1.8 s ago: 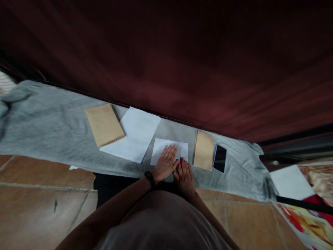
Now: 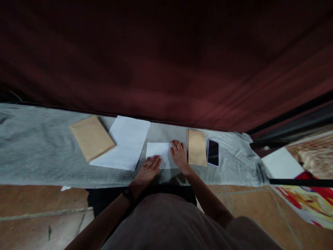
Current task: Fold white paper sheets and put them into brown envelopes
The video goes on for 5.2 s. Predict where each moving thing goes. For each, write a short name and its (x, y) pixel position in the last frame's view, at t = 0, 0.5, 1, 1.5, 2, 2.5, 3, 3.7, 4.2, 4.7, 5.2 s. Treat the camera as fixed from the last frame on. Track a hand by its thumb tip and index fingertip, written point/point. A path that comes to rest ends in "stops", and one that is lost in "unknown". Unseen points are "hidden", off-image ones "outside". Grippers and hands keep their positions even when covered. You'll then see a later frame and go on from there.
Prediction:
left hand: (157, 169)/(162, 162) (151, 170)/(160, 162) (161, 164)/(161, 153) (163, 157)/(165, 148) (164, 157)/(164, 147) (165, 164)/(165, 150) (163, 163)/(162, 151) (159, 172)/(161, 160) (156, 175)/(154, 161) (150, 159)/(147, 153) (154, 172)/(150, 171)
right hand: (172, 149)/(171, 143) (173, 150)/(173, 144) (167, 160)/(170, 151) (169, 161)/(174, 151) (170, 156)/(173, 147) (171, 156)/(175, 147) (169, 168)/(171, 158) (172, 171)/(178, 159) (171, 172)/(175, 160) (163, 177)/(162, 166) (162, 172)/(157, 164)

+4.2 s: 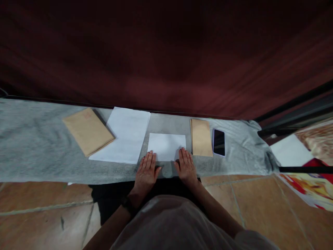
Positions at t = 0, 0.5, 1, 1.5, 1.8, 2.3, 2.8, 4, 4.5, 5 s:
folded white paper sheet: (167, 147) (167, 147) (159, 147) (167, 153) (168, 156) (169, 157) (171, 149) stops
left hand: (159, 167)/(156, 153) (152, 151)/(149, 145) (157, 165)/(153, 163) (164, 174)/(164, 168) (152, 171)/(160, 163) (149, 169)/(160, 162) (157, 155)/(158, 155) (168, 152)/(169, 144) (167, 152)/(164, 141) (164, 152)/(162, 141)
right hand: (175, 164)/(178, 151) (167, 169)/(165, 158) (166, 164)/(159, 156) (176, 164)/(167, 161) (178, 167)/(170, 164) (185, 170)/(176, 166) (182, 158)/(181, 153) (171, 155)/(171, 144) (175, 153)/(179, 143) (170, 154)/(173, 143)

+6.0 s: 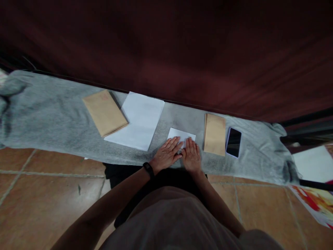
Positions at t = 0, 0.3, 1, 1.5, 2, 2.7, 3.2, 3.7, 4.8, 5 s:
left hand: (180, 156)/(183, 143) (175, 154)/(175, 140) (191, 152)/(192, 141) (175, 141)/(175, 129) (175, 141)/(174, 129) (171, 152)/(177, 143) (178, 150)/(181, 139) (173, 147)/(173, 135) (174, 154)/(177, 142) (172, 154)/(174, 142)
right hand: (183, 151)/(187, 140) (185, 154)/(191, 143) (183, 160)/(186, 149) (187, 158)/(189, 147) (188, 138)/(189, 131) (186, 150)/(181, 149) (184, 147)/(181, 140) (182, 148)/(188, 137) (177, 152)/(178, 141) (177, 154)/(181, 143)

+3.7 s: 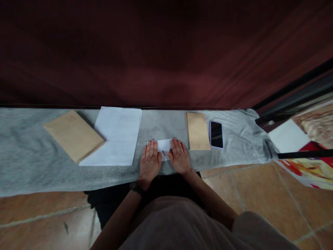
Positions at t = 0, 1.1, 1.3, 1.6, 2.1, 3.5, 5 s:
folded white paper sheet: (163, 150) (161, 152) (161, 152) (161, 154) (160, 153) (162, 150) (158, 156)
left hand: (159, 155)/(157, 143) (161, 162)/(162, 149) (159, 162)/(158, 149) (156, 163)/(150, 150) (160, 163)/(156, 150) (157, 156)/(151, 143) (159, 162)/(157, 149)
right hand: (168, 153)/(172, 141) (163, 159)/(162, 148) (164, 161)/(166, 148) (170, 159)/(172, 147) (166, 153)/(167, 142) (171, 143)/(166, 141) (167, 156)/(168, 145)

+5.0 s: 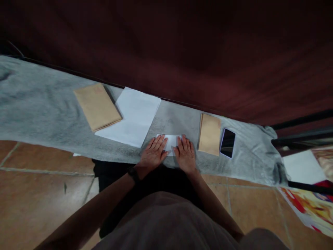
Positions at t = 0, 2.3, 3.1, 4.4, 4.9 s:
brown envelope: (97, 106) hidden (147, 141) (158, 147) (164, 157)
right hand: (175, 149)/(178, 139) (170, 155)/(174, 144) (167, 150)/(164, 147) (181, 154)/(177, 157) unknown

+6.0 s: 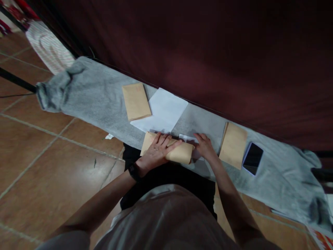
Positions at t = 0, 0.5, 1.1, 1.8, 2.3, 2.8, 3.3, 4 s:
folded white paper sheet: (191, 145) (203, 136) (212, 137) (217, 138) (214, 138) (217, 143) (208, 144) (211, 144)
brown envelope: (167, 149) (165, 145) (166, 143) (170, 146) (171, 145) (175, 144) (180, 144) (183, 144)
left hand: (171, 156)/(180, 141) (167, 155)/(173, 135) (173, 152)/(176, 133) (178, 155)/(181, 137) (179, 154)/(181, 134) (179, 153)/(183, 134) (182, 153)/(188, 134) (186, 154)/(192, 135)
right hand: (195, 143)/(192, 135) (208, 139)/(209, 139) (209, 144)/(210, 143) (210, 142)/(212, 140) (205, 144)/(206, 143) (226, 144)/(223, 142) (200, 148)/(200, 148) (203, 149)/(208, 141)

